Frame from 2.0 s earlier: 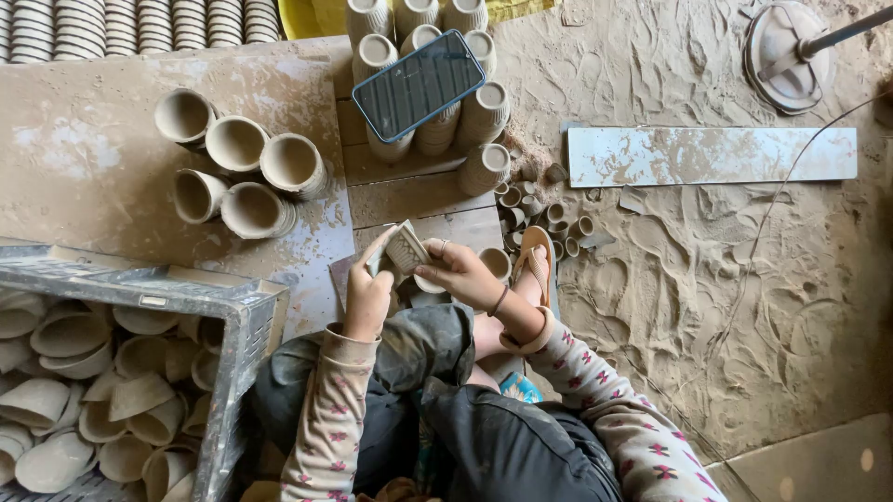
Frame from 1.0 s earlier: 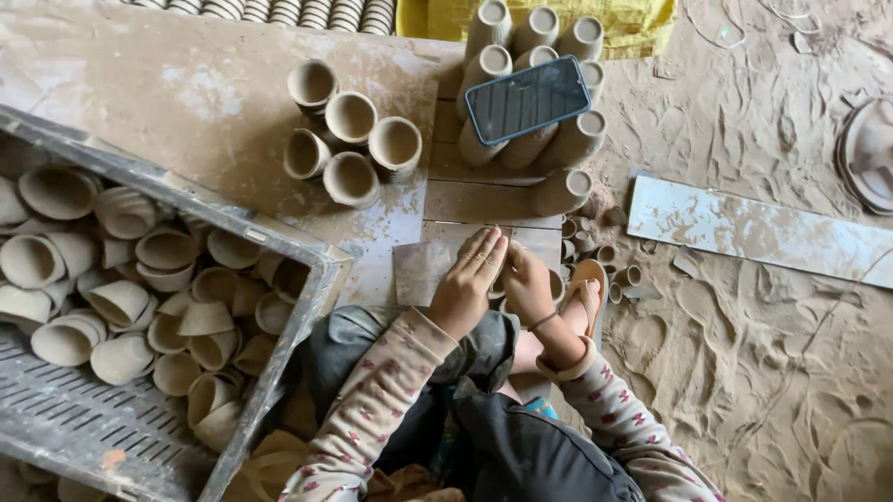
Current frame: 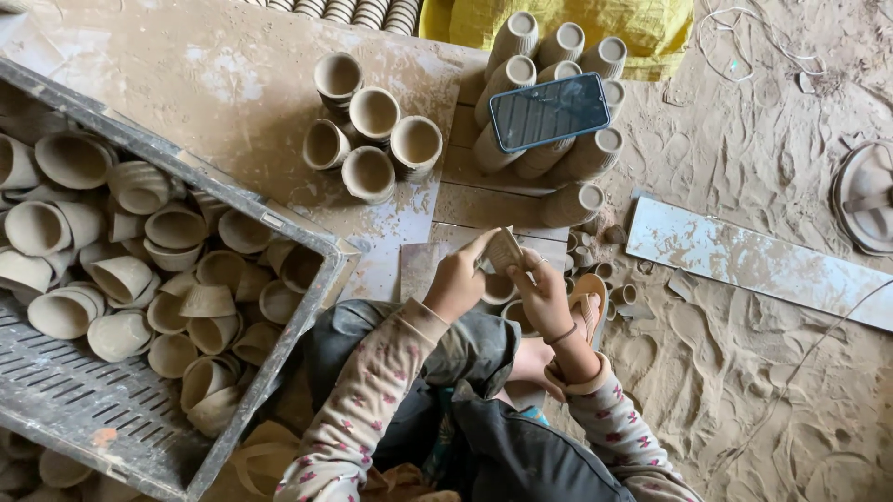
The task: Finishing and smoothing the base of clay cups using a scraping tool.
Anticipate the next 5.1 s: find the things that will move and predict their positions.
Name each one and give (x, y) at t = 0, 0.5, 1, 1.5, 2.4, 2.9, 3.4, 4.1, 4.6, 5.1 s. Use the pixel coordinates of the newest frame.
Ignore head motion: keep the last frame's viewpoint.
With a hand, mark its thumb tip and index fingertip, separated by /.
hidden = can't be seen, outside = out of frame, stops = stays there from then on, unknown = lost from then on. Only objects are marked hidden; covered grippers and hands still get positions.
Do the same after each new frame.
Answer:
small patterned clay cup: (502, 250) (501, 250) (515, 250) (519, 260) (510, 254) (505, 251) (524, 236) (539, 254) (528, 251) (529, 250)
thin flat scraping sheet (sandpaper): (487, 248) (496, 234) (509, 236) (515, 246) (504, 238) (480, 248) (482, 232) (512, 236) (515, 238) (501, 243)
left hand: (476, 266)/(495, 229) (473, 260)/(494, 223) (483, 262)/(502, 230) (494, 268)/(514, 247) (478, 262)/(495, 231) (469, 263)/(492, 235) (468, 254)/(488, 214) (516, 273)/(538, 245) (497, 258)/(511, 226) (496, 266)/(510, 237)
right hand: (510, 271)/(508, 251) (503, 270)/(502, 263) (508, 266)/(510, 248) (513, 266)/(515, 257) (508, 269)/(513, 262) (513, 273)/(508, 257) (537, 259)/(531, 231) (535, 257)/(529, 240) (535, 251)/(525, 246) (537, 249)/(529, 246)

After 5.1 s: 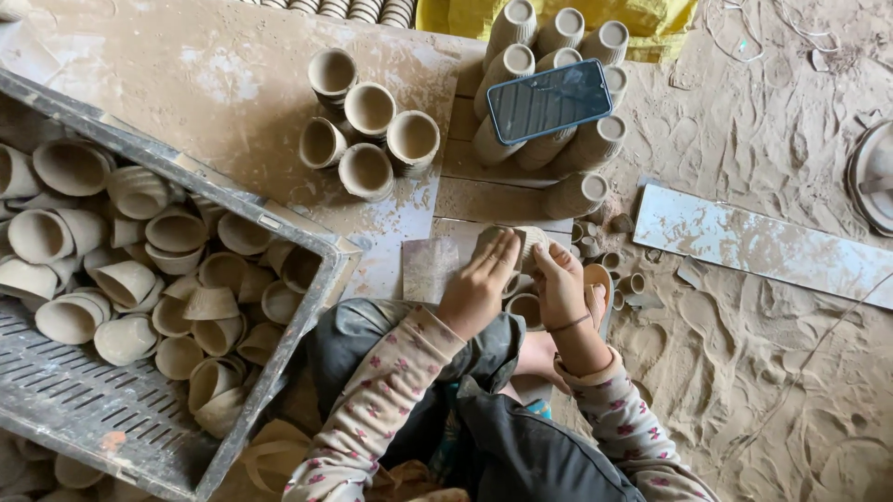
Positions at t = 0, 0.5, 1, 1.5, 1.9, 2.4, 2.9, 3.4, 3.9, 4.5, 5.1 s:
small patterned clay cup: (532, 247) (514, 245) (517, 252) (521, 270) (526, 275) (530, 244) (524, 250) (520, 253) (518, 250) (527, 245) (526, 245)
thin flat scraping sheet (sandpaper): (502, 241) (489, 233) (508, 238) (517, 248) (522, 252) (483, 238) (507, 237) (509, 238) (500, 242) (512, 248) (506, 251)
left hand: (498, 265)/(511, 235) (474, 261)/(486, 211) (492, 258)/(507, 224) (496, 273)/(516, 247) (496, 277)/(522, 248) (459, 259)/(484, 221) (485, 261)/(509, 217) (488, 259)/(507, 221) (492, 254)/(504, 225) (498, 267)/(506, 227) (502, 269)/(507, 231)
right hand: (540, 246)/(531, 243) (517, 256)/(518, 232) (511, 265)/(510, 244) (507, 275)/(512, 261) (510, 280)/(509, 269) (550, 269)/(546, 253) (533, 276)/(527, 247) (533, 265)/(525, 252) (523, 273)/(520, 247) stops

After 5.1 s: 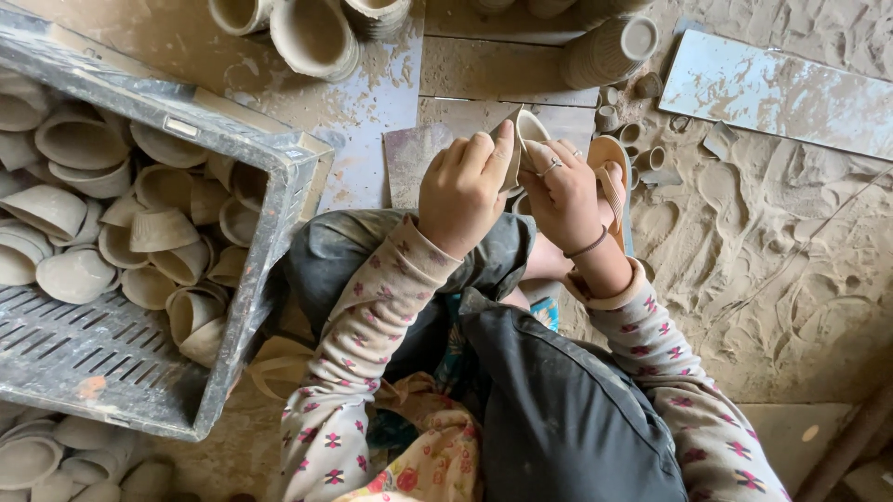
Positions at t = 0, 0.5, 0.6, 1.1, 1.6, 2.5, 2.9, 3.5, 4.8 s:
small patterned clay cup: (532, 137) (529, 138) (530, 140) (529, 142) (518, 157) stops
thin flat scraping sheet (sandpaper): (507, 146) (498, 132) (498, 133) (494, 137) (454, 131) (485, 134) (487, 147) (484, 144) (493, 157)
left hand: (500, 170)/(509, 119) (496, 155)/(502, 118) (496, 159)/(502, 126) (496, 161)/(499, 132) (447, 152)/(461, 105) (486, 163)/(490, 130) (490, 174)/(491, 147) (483, 166)/(482, 134) (489, 180)/(493, 151)
right hand: (523, 172)/(522, 148) (520, 176)/(518, 160) (525, 174)/(519, 151) (522, 177)/(519, 160) (535, 188)/(531, 157) (511, 192)/(507, 168) stops

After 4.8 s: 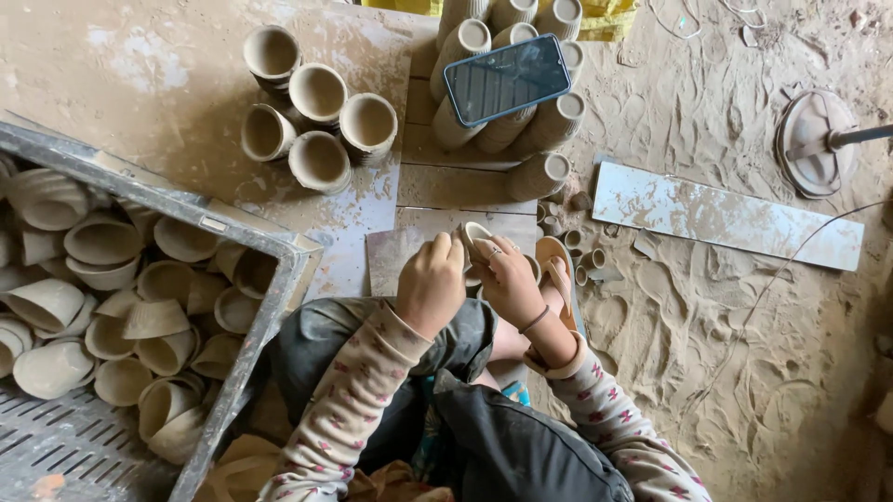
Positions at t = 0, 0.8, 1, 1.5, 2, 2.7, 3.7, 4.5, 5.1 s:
small patterned clay cup: (476, 241) (499, 248) (473, 260) (470, 255) (457, 266) (472, 257) (558, 245) (799, 285) (579, 277)
thin flat scraping sheet (sandpaper): (458, 240) (488, 235) (461, 227) (453, 236) (454, 230) (464, 239) (480, 242) (496, 327) (472, 242)
left hand: (456, 259)/(457, 236) (491, 266)/(481, 221) (471, 232)/(462, 202) (475, 240)/(457, 199) (451, 226)/(451, 198) (491, 253)/(457, 199) (451, 247)/(462, 202) (420, 321)/(473, 291) (429, 233)/(452, 220)
right hand: (472, 268)/(470, 251) (479, 254)/(473, 232) (466, 277)/(459, 261) (451, 294)/(445, 278) (448, 292)/(442, 259) (454, 290)/(453, 276) (571, 266)/(571, 244) (816, 317)/(849, 301) (634, 281)/(615, 290)

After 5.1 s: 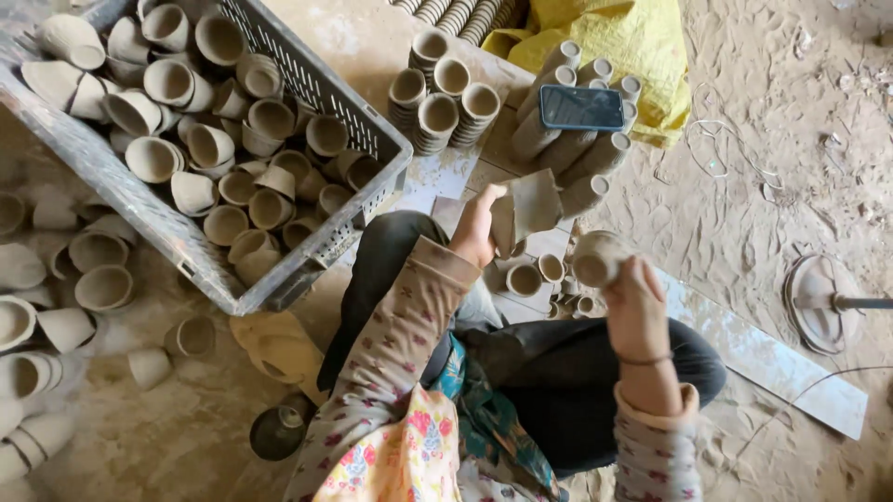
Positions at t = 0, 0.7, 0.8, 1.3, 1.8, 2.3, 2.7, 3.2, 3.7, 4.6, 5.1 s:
small patterned clay cup: (600, 259) (521, 237) (529, 242) (529, 241) (527, 235) (531, 242) (526, 241) (530, 242) (525, 235) (533, 240) hidden
left hand: (501, 189)/(518, 191) (515, 222)/(530, 205) (524, 224)/(529, 209) (527, 227)/(537, 205) (523, 220)/(526, 207) (528, 232)/(531, 215) (516, 246)/(532, 212) (533, 232)/(532, 205) (515, 216)/(523, 211) (533, 219)/(535, 205) (537, 234)/(538, 215)
right hand: (643, 270)/(626, 276) (520, 249)/(519, 253) (519, 250)/(516, 237) (525, 246)/(524, 237) (524, 248)/(523, 243) (522, 249)/(523, 251) (524, 246)/(523, 239) (522, 250)/(519, 238) (530, 248)/(529, 238) (530, 249)/(530, 242) (525, 252)/(529, 231)

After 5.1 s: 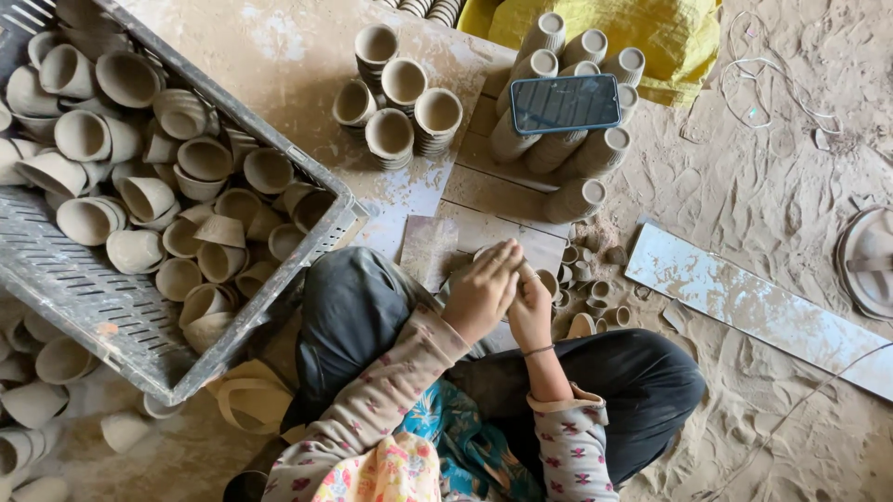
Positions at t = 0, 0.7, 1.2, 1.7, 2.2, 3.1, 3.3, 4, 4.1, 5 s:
small patterned clay cup: hidden hidden (527, 255) (539, 272) (525, 289) (514, 293) (510, 293) (571, 284) (565, 275) (544, 282)
thin flat scraping sheet (sandpaper): (491, 252) (488, 250) (485, 249) (531, 294) (527, 311) (488, 274) (498, 292) (457, 246) (460, 250) (520, 290)
left hand: (512, 272)/(513, 246) (505, 264)/(509, 248) (477, 242)/(485, 262) (530, 301)/(540, 269) (525, 328)/(530, 307) (504, 311)/(523, 293) (502, 328)/(496, 327) (441, 241)/(456, 223) (447, 243)/(460, 226) (535, 307)/(556, 284)
right hand: (507, 281)/(510, 255) (501, 277)/(498, 262) (542, 273)/(536, 244) (571, 261)/(535, 256) (547, 271)/(531, 272) (541, 277)/(522, 276) (538, 279)/(520, 278) (599, 250)/(550, 265) (606, 253)/(544, 251) (526, 289)/(511, 279)

